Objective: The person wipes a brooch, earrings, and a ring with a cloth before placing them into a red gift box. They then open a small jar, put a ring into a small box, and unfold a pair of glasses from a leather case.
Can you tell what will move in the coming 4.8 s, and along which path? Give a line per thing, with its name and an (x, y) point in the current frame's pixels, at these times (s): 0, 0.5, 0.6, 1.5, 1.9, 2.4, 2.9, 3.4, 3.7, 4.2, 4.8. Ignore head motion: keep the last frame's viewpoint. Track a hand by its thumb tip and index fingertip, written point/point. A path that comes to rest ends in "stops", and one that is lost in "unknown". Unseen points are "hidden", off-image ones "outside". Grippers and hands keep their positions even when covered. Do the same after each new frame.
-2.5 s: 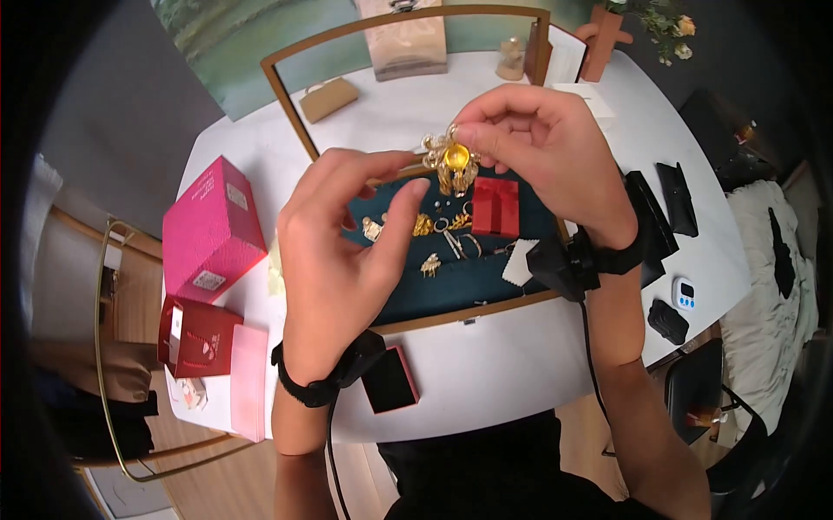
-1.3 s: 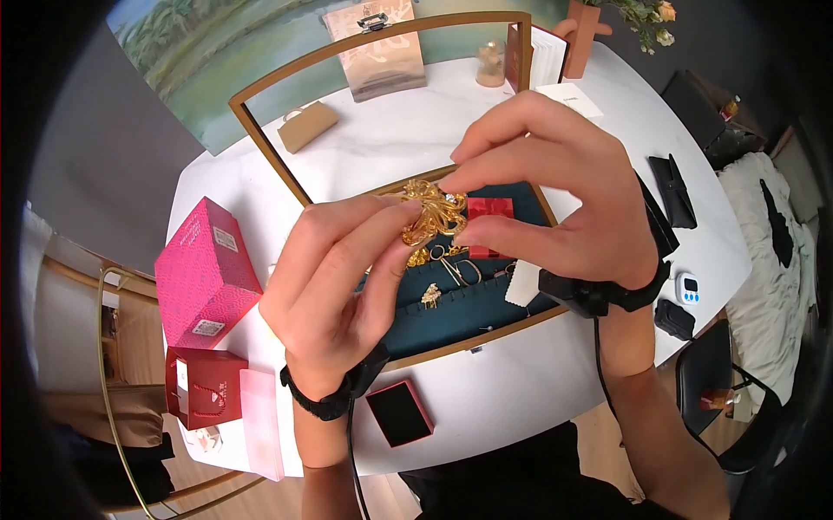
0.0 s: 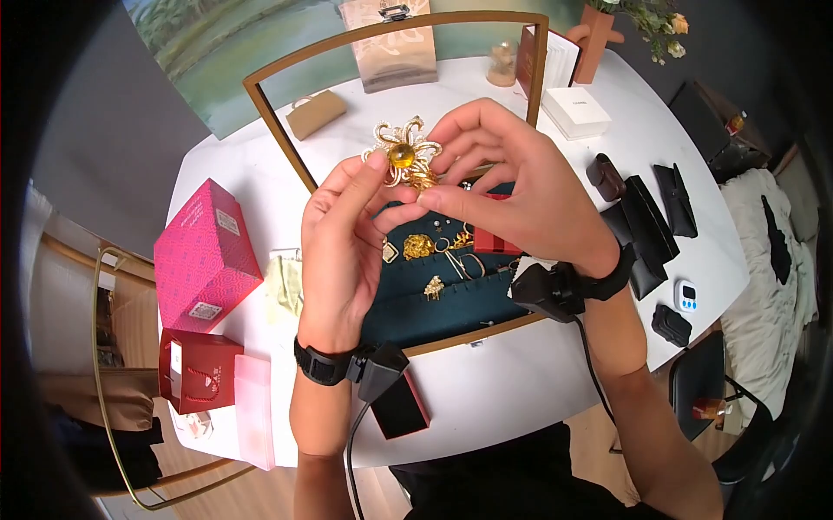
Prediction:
gold flower brooch with yellow stone: (402, 153) (397, 156) (398, 169) (397, 168) (399, 170) (401, 171) (398, 170) (396, 161) (399, 164) (349, 162) (424, 188)
gold hoop earring: hidden hidden hidden hidden hidden hidden hidden (445, 169) (473, 167) (512, 156) hidden
gold hoop earring: (424, 182) (432, 189) (439, 197) (436, 208) (430, 214) (435, 213) (435, 208) (435, 204) (431, 210) (381, 200) (450, 219)
left hand: (365, 157)/(389, 154) (354, 157)/(385, 155) (372, 157)/(404, 148) (401, 168)/(424, 161) (408, 170)/(428, 164) (413, 172)/(430, 163) (405, 169)/(427, 160) (404, 166)/(416, 151) (369, 156)/(417, 146) (344, 161)/(360, 149) (431, 191)/(434, 178)
right hand: (427, 202)/(438, 147) (443, 181)/(430, 151) (445, 181)/(430, 147) (453, 182)/(450, 169) (456, 182)/(446, 166) (459, 183)/(450, 169) (455, 170)/(446, 157) (444, 181)/(446, 168) (446, 184)/(447, 160) (512, 173)/(512, 147) (517, 190)/(526, 178)

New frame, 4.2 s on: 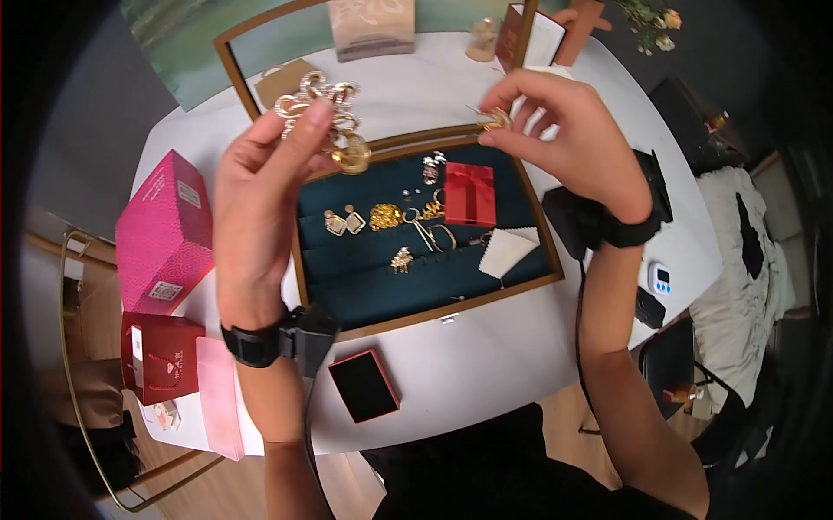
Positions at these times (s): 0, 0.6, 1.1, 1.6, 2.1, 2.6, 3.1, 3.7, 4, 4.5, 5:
gold flower brooch with yellow stone: (319, 112) (399, 146) (370, 120) (375, 121) (384, 125) (399, 127) (377, 115) (350, 108) (375, 121) (422, 164) (435, 138)
gold hoop earring: (495, 120) hidden hidden hidden (497, 166) stops
gold hoop earring: (351, 155) (425, 181) (401, 154) (406, 165) (420, 166) (430, 169) (434, 147) (476, 159) (485, 162) stops
left hand: (315, 110)/(332, 100) (407, 148)/(410, 137) (382, 123)/(388, 113) (385, 126)/(388, 109) (404, 136)/(396, 109) (416, 136)/(407, 117) (383, 115)/(388, 103) (343, 103)/(363, 97) (384, 122)/(390, 104) (441, 179)/(431, 153) (399, 137)/(419, 135)
right hand: (493, 137)/(496, 110) (492, 161)/(503, 150) (402, 175)/(414, 141) (431, 155)/(425, 138) (433, 149)/(432, 137) (435, 150)/(443, 142) (416, 165)/(430, 125) (479, 144)/(500, 141) (470, 139)/(481, 123) (433, 194)/(413, 135) (434, 182)/(425, 107)

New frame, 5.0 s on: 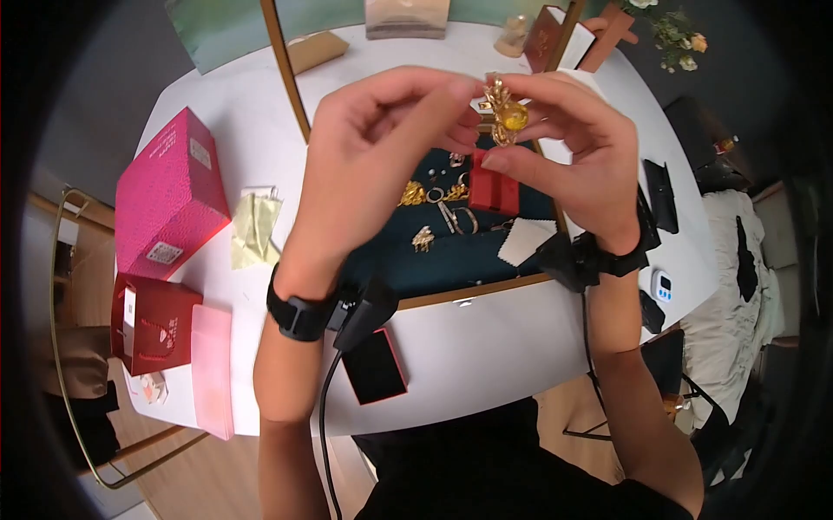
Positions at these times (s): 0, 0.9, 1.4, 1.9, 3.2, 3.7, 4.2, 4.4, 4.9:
gold flower brooch with yellow stone: (504, 113) (500, 121) (484, 163) (508, 173) (519, 152) (502, 128) (500, 127) (489, 116) (497, 113)
small open red box with black lining: (374, 367) (374, 367) (374, 367) (380, 273) (535, 112) (509, 91) (514, 115) (492, 103) (493, 94)
left hand: (478, 104)/(487, 107) (330, 211)/(329, 174) (380, 401)/(347, 325) (382, 332)/(333, 210) (545, 186)/(496, 56) (520, 161)/(457, 43) (514, 157)/(461, 62) (501, 137)/(460, 64) (443, 82)/(457, 63)
right hand: (491, 157)/(496, 83) (478, 162)/(494, 88) (464, 202)/(475, 130) (498, 223)/(501, 121) (524, 196)/(550, 92) (522, 191)/(547, 94) (527, 190)/(547, 99) (513, 192)/(533, 96) (506, 177)/(525, 80)

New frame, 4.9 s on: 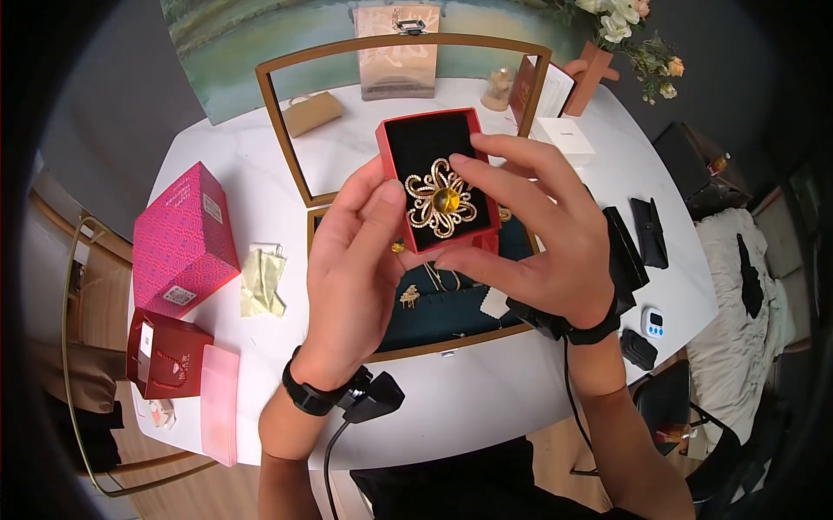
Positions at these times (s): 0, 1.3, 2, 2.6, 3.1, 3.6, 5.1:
gold flower brooch with yellow stone: (441, 199) (513, 161) (451, 198) (476, 171) (504, 162) (464, 205) (462, 196)
small open red box with black lining: (437, 182) (449, 185) (454, 190) (447, 185) (452, 187) (447, 199) (443, 202)
left hand: (390, 181)/(412, 152) (399, 185)/(419, 153) (411, 194)/(423, 160) (437, 205)/(419, 149) (420, 211)/(421, 159) (441, 223)/(421, 165) (482, 268)/(415, 153)
right hand: (455, 250)/(460, 168) (537, 155)/(502, 145) (471, 215)/(472, 179) (496, 178)/(480, 152) (518, 171)/(497, 150) (480, 215)/(474, 187) (477, 215)/(468, 180)

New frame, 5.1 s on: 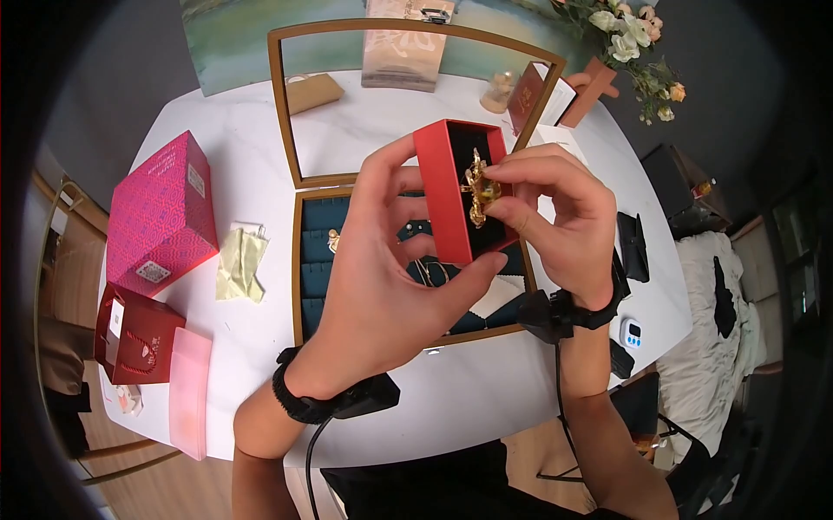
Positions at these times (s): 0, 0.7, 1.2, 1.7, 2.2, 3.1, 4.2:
gold flower brooch with yellow stone: (482, 188) (481, 196) (472, 193) (456, 199) (458, 193) (467, 204) (474, 207)
small open red box with black lining: (466, 191) (480, 199) (471, 194) (460, 203) (459, 195) (465, 198) (474, 212)
left hand: (498, 262)/(441, 137) (491, 254)/(452, 146) (471, 205)/(447, 152) (467, 207)/(437, 155) (465, 195)/(439, 154) (424, 168)/(433, 151) (448, 187)/(454, 164)
right hand: (492, 209)/(491, 172) (499, 212)/(501, 186) (500, 218)/(506, 183) (479, 221)/(482, 201) (484, 223)/(496, 187) (482, 225)/(489, 201) (487, 224)/(495, 211)

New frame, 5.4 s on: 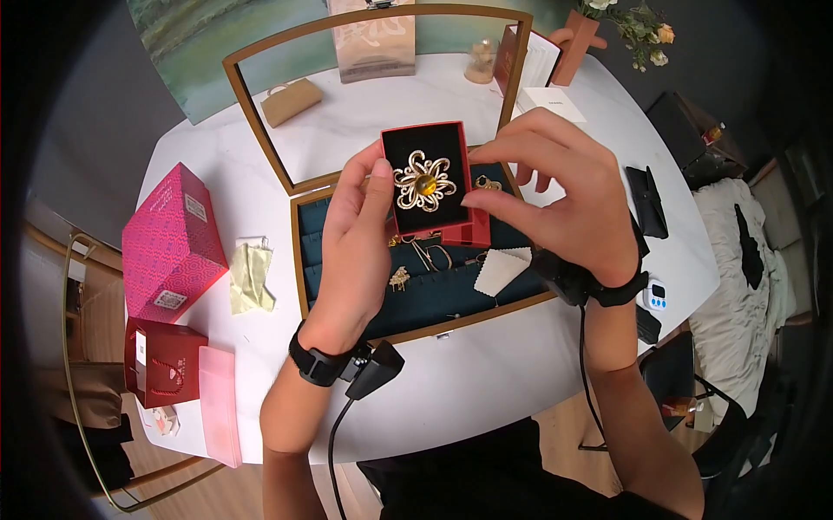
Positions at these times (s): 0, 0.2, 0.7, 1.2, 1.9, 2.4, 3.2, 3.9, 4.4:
gold flower brooch with yellow stone: (423, 182) (422, 195) (427, 203) (496, 154) (512, 227) (510, 237) (510, 237) (508, 232) (519, 275)
small open red box with black lining: (427, 179) (423, 177) (429, 185) (267, 125) (186, 131) (393, 180) (429, 399) (417, 412) (414, 412)
left hand: (381, 158)/(400, 142) (381, 160)/(396, 145) (387, 163)/(405, 151) (219, 142)/(247, 128) (144, 163)/(170, 137) (324, 169)/(370, 157) (423, 435)/(408, 371) (425, 436)/(387, 379) (423, 438)/(387, 381)
right hand: (479, 197)/(487, 162) (483, 197)/(487, 167) (446, 214)/(442, 196) (508, 170)/(504, 146) (519, 236)/(519, 220) (510, 260)/(517, 212) (451, 423)/(430, 364) (514, 235)/(513, 221) (526, 284)/(522, 269)

